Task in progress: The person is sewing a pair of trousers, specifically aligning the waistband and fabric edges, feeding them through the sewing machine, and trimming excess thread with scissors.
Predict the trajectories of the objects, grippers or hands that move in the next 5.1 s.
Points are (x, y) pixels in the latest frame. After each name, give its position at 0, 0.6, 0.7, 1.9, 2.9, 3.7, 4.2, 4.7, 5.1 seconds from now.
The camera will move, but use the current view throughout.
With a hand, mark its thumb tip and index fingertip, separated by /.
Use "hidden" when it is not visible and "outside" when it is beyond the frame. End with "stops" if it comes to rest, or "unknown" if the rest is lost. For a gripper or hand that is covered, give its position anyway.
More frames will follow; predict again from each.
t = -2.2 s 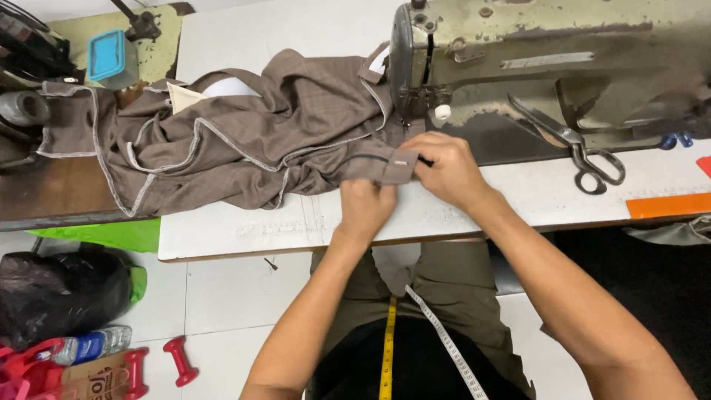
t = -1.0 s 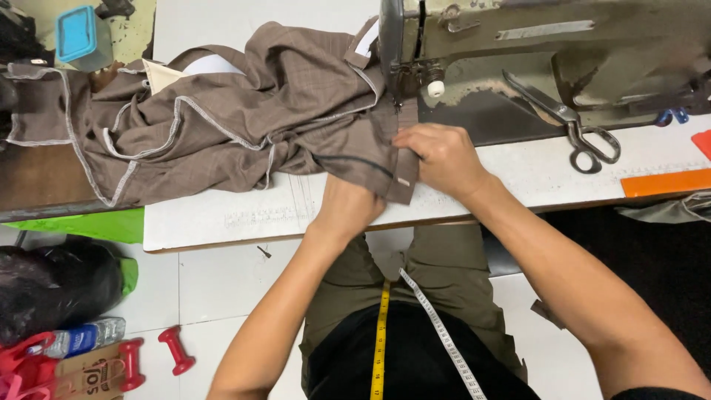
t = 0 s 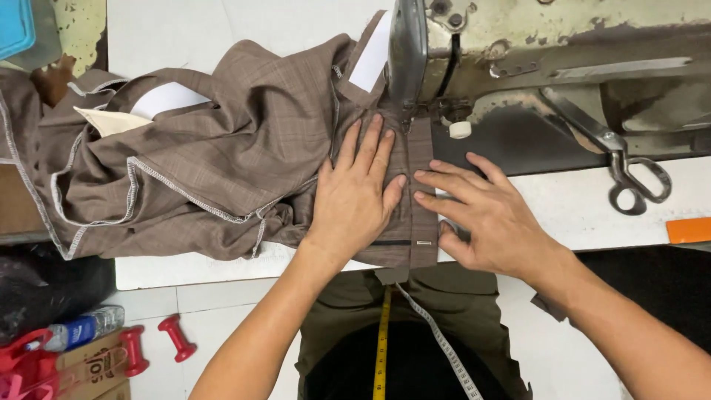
brown trousers: (228, 156) (235, 140) (231, 138) (198, 172) (227, 141) (223, 136) (223, 138) (221, 148) (222, 142)
left hand: (403, 179)/(391, 131) (402, 159)/(389, 113) (402, 158)/(389, 112) (410, 237)/(414, 228) (397, 207)/(400, 179) (398, 187)/(399, 161) (407, 214)/(403, 201) (415, 207)/(414, 198) (410, 196)/(407, 191)
right hand: (442, 225)/(416, 202) (439, 204)/(415, 180) (439, 202)/(414, 179) (432, 180)/(406, 165) (427, 237)/(413, 203) (427, 213)/(414, 180) (430, 207)/(422, 199) (420, 175)/(404, 167) (414, 163)/(402, 164)

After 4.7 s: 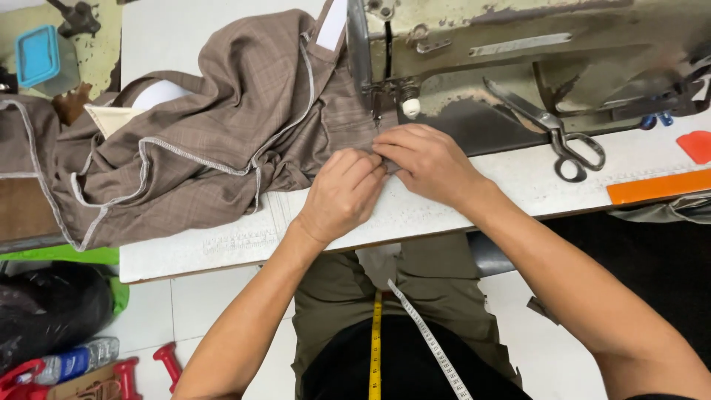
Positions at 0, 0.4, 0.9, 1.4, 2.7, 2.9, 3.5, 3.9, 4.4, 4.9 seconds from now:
brown trousers: (222, 131) (223, 127) (222, 122) (223, 116) (214, 122) (210, 121) (213, 118) (215, 112) stops
left hand: (387, 174)/(387, 168) (382, 163)/(379, 160) (376, 179)/(376, 178) (377, 168)/(376, 167) (378, 141)/(377, 128) (365, 135)/(365, 128) (357, 135)/(365, 125) (358, 133)/(365, 124) (361, 130)/(366, 122) (363, 130)/(370, 123)
right hand: (393, 155)/(379, 147) (388, 146)/(377, 147) (400, 181)/(390, 171) (398, 165)/(391, 160) (391, 131)/(385, 133) (384, 132)/(393, 132) (370, 134)/(378, 128) (376, 130)/(377, 129) (375, 136)/(379, 131) (380, 133)/(379, 133)

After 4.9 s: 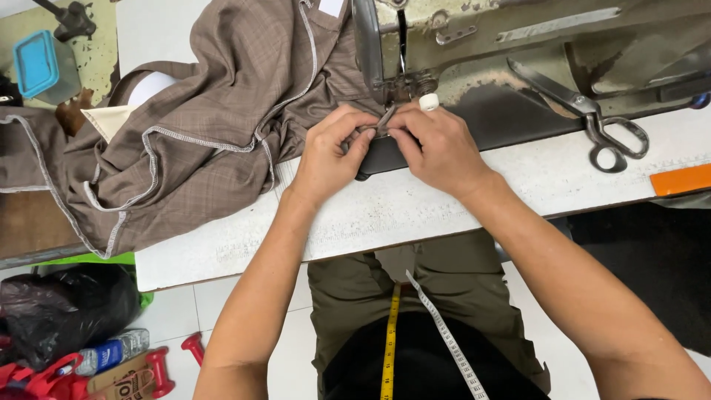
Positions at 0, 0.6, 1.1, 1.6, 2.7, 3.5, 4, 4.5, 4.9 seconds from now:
left hand: (375, 128)/(382, 120) (382, 127)/(381, 122) (385, 129)/(381, 128) (387, 129)/(386, 126) (384, 127)/(385, 120) (387, 138)/(386, 139) (392, 146)/(389, 145) (391, 182)/(392, 167) (386, 181)/(394, 160)
right hand: (392, 130)/(392, 129) (393, 131)/(394, 132) (405, 135)/(404, 117) (399, 129)/(396, 122) (400, 132)/(393, 128) (397, 139)/(394, 138) (393, 139)/(396, 140) (413, 183)/(403, 155) (417, 174)/(405, 152)

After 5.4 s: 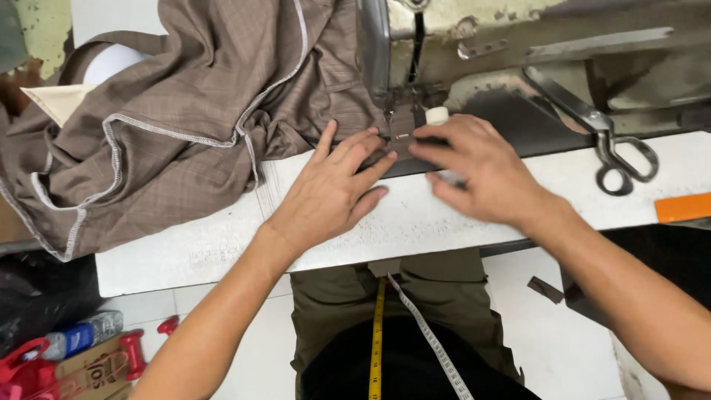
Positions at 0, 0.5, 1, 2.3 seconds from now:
brown trousers: (200, 111) (193, 113) (204, 107) (198, 93)
left hand: (387, 190)/(393, 158) (381, 191)/(389, 163) (379, 176)/(389, 152) (367, 142)/(383, 118)
right hand: (428, 169)/(414, 148) (414, 175)/(400, 165) (423, 166)/(405, 151) (626, 147)/(649, 114)

